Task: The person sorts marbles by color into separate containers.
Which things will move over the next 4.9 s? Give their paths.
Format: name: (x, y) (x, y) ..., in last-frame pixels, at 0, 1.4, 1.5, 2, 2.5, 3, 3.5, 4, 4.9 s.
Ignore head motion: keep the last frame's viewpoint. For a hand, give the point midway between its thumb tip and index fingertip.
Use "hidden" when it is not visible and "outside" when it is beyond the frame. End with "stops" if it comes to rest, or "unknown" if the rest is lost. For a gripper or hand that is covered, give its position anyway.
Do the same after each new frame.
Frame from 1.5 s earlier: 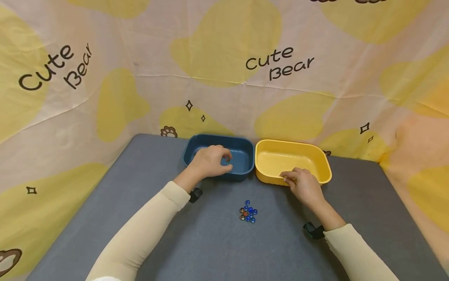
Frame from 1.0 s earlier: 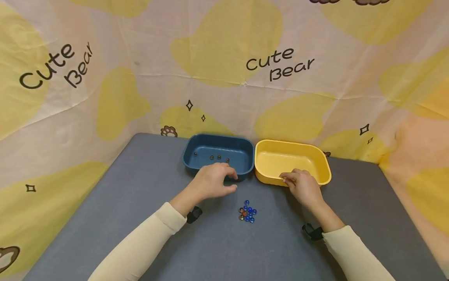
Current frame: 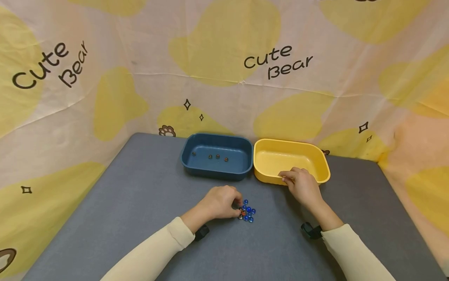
amber glass marble: (241, 209) (240, 205) (240, 203) (238, 190) (232, 169) (223, 158) hidden hidden hidden
left hand: (236, 211) (236, 205) (235, 204) (235, 193) (228, 171) (219, 160) stops

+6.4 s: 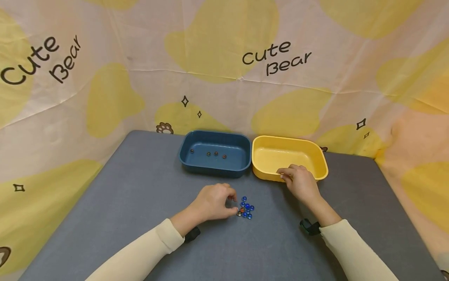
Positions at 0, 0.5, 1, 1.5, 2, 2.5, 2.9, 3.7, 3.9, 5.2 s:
amber glass marble: (239, 214) (240, 214) (239, 213) (239, 213) (237, 203) (233, 189) (228, 173) (220, 156) (218, 157) hidden
left hand: (233, 206) (236, 214) (235, 215) (235, 215) (232, 204) (230, 192) (225, 176) (216, 158) stops

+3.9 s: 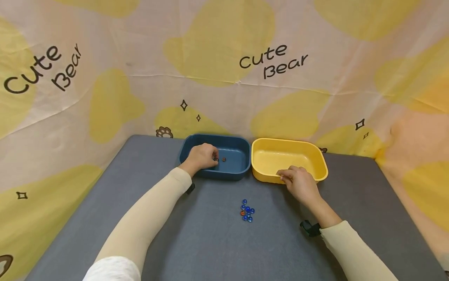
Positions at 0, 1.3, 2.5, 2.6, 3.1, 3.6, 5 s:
amber glass marble: (217, 160) hidden (228, 169) (228, 169) hidden hidden hidden
left hand: (214, 162) (215, 160) (221, 183) (223, 186) (233, 204) (239, 212) (238, 211)

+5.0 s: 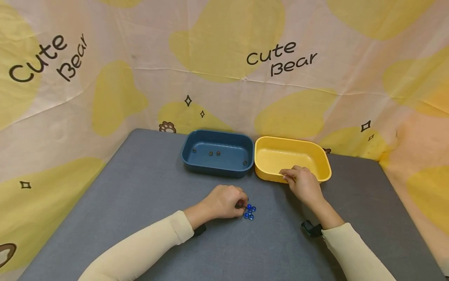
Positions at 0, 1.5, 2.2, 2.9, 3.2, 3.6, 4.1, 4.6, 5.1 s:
orange glass marble: (245, 208) (236, 176) (231, 160) (234, 152) (233, 151) (233, 151) (234, 150) (240, 162) (240, 162)
left hand: (240, 209) (231, 177) (227, 160) (228, 154) (226, 154) (227, 155) (229, 153) (223, 150) (217, 159)

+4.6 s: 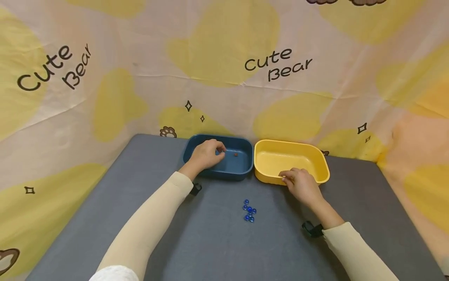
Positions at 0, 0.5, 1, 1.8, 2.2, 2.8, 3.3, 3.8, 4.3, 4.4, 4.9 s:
blue glass marble: (255, 211) (255, 211) (255, 211) (255, 211) (255, 211) (253, 210) (255, 204) (261, 185) (271, 163) (271, 161) (268, 160)
left hand: (223, 153) (217, 162) (215, 170) stops
right hand: (279, 179) (280, 179) (273, 191) (254, 210) (252, 211) (251, 212) (254, 206) (261, 187) (272, 165) (272, 163) (268, 161)

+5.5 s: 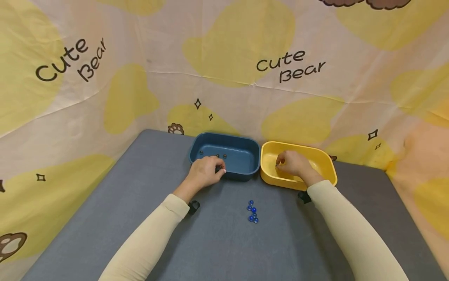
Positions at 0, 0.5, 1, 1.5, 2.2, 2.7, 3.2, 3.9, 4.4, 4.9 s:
right hand: (275, 167) (275, 168) (274, 164) (276, 163) (272, 186) (259, 196) (253, 199) (249, 202) stops

